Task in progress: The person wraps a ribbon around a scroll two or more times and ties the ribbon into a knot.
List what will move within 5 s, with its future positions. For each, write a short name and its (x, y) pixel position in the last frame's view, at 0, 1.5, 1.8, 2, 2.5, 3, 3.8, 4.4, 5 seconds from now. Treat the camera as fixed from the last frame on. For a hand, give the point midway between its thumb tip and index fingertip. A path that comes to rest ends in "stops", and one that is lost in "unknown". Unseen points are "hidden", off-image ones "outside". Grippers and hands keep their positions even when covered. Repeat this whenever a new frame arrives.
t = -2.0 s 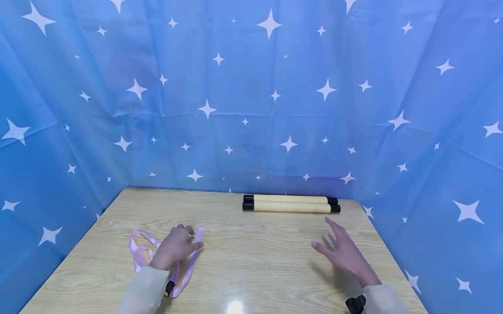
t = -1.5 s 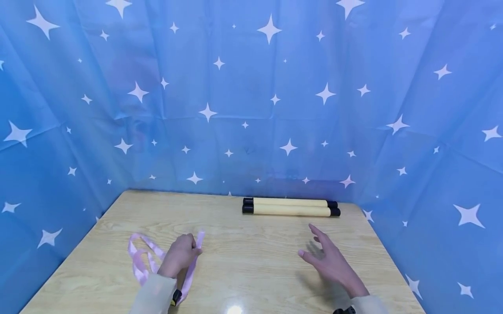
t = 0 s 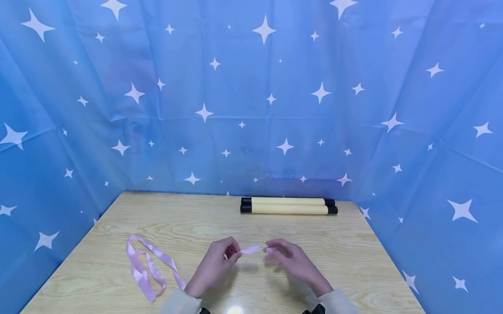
pink satin ribbon: (161, 256) (238, 250) (234, 247) (233, 246) (233, 242) (241, 243) (248, 253) stops
left hand: (247, 255) (227, 258) (216, 255) (210, 255) (199, 251) (191, 248) (190, 251) stops
right hand: (273, 247) (295, 240) (305, 236) (312, 234) (330, 233) (352, 241) (359, 257) (360, 256) (325, 221)

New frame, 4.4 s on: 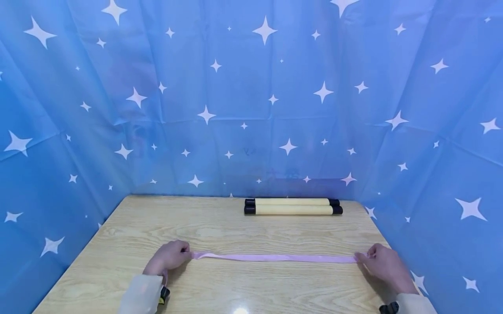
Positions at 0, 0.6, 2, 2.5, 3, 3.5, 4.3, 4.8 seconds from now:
cream scroll with black end caps: (293, 207) (293, 207) (291, 206) (291, 207) (289, 207) (292, 206) (281, 235) (265, 249)
right hand: (367, 257) (330, 222) (289, 206) (288, 207) (289, 211) (292, 210) (278, 227) (264, 239)

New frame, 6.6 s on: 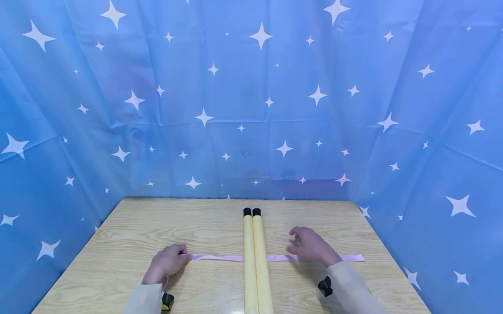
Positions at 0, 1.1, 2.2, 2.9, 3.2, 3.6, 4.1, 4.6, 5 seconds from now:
left hand: (193, 259) (191, 260) (184, 260) (157, 256) (134, 250) (120, 247) (128, 236) (163, 252) (178, 263)
right hand: (295, 243) (309, 254) (338, 240) (367, 239) (376, 239) (381, 243) (377, 239) (362, 240) (353, 254)

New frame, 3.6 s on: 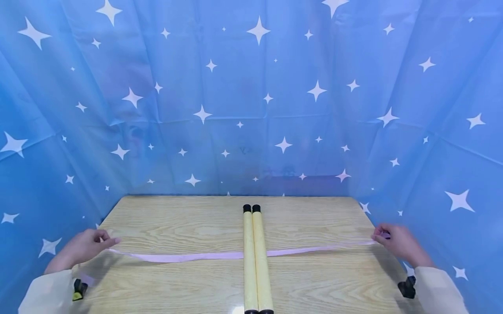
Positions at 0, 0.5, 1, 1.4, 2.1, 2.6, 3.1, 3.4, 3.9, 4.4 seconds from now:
left hand: (120, 244) (129, 233) (163, 249) (178, 259) (183, 259) (188, 245) (208, 228) (222, 222) (241, 223) (258, 226)
right hand: (380, 239) (377, 234) (362, 236) (352, 249) (350, 253) (339, 238) (325, 222) (315, 215) (292, 208) (268, 208)

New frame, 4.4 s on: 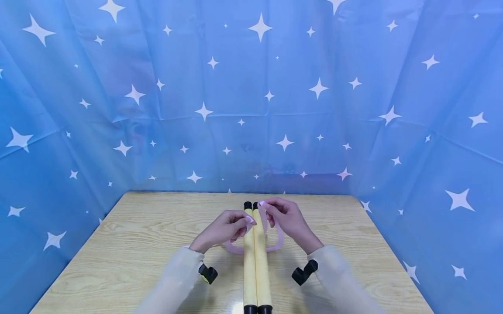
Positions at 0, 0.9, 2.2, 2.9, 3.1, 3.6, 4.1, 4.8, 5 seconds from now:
pink satin ribbon: (238, 249) (237, 250) (262, 228) (257, 225) (257, 224) (256, 227) (256, 221) (256, 214) (256, 213)
left hand: (259, 223) (259, 222) (261, 219) (259, 226) (258, 226) (256, 227) (258, 218) (249, 211) (243, 208)
right hand: (268, 205) (257, 219) (279, 230) (265, 237) (268, 235) (264, 237) (271, 224) (281, 215) (291, 212)

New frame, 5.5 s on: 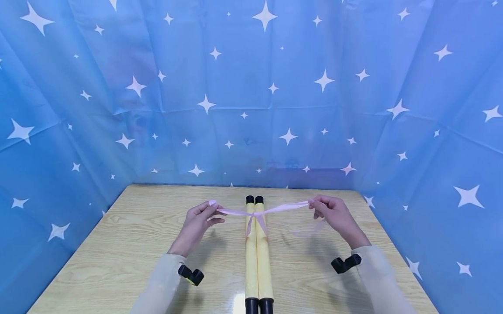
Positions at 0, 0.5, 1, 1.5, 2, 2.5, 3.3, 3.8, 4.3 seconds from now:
pink satin ribbon: (257, 215) (256, 225) (256, 232) (256, 237) stops
left hand: (225, 207) (202, 213) (191, 219) (178, 221) (172, 232) (170, 238) (143, 238) (156, 229) (212, 234)
right hand: (316, 205) (328, 217) (343, 223) (352, 228) (358, 235) (356, 240) (378, 233) (374, 224) (366, 236)

